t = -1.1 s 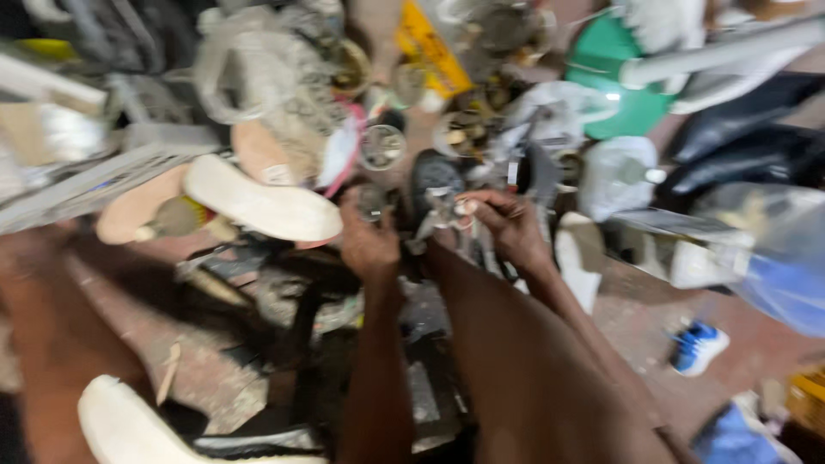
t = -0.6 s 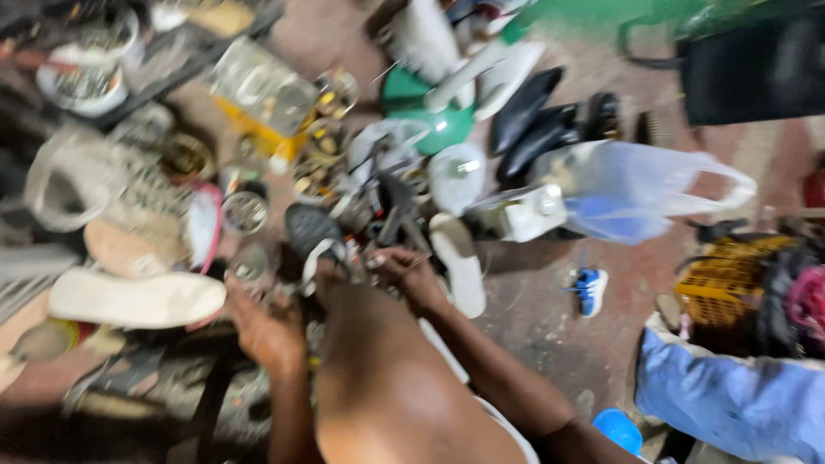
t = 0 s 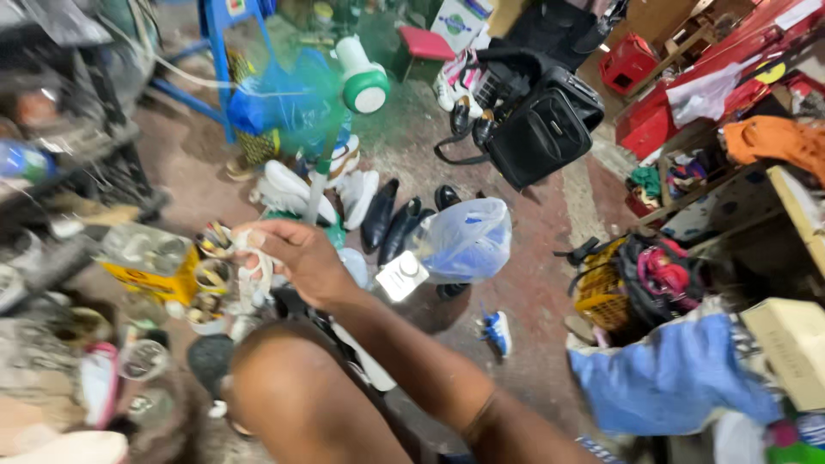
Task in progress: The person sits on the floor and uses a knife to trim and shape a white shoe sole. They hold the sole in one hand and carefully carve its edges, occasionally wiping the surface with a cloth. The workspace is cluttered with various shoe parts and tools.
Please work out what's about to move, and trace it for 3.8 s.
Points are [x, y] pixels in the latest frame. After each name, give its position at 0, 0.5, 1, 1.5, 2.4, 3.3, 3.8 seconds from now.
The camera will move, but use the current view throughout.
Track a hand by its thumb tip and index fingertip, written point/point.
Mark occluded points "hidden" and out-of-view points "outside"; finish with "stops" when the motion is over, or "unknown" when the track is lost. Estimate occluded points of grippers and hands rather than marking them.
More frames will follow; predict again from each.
small whitish cloth: [254, 268] outside outside outside hidden hidden hidden
left hand: [151, 380]/[114, 382] outside outside outside outside outside outside
right hand: [255, 237]/[238, 235] outside outside outside outside outside unknown

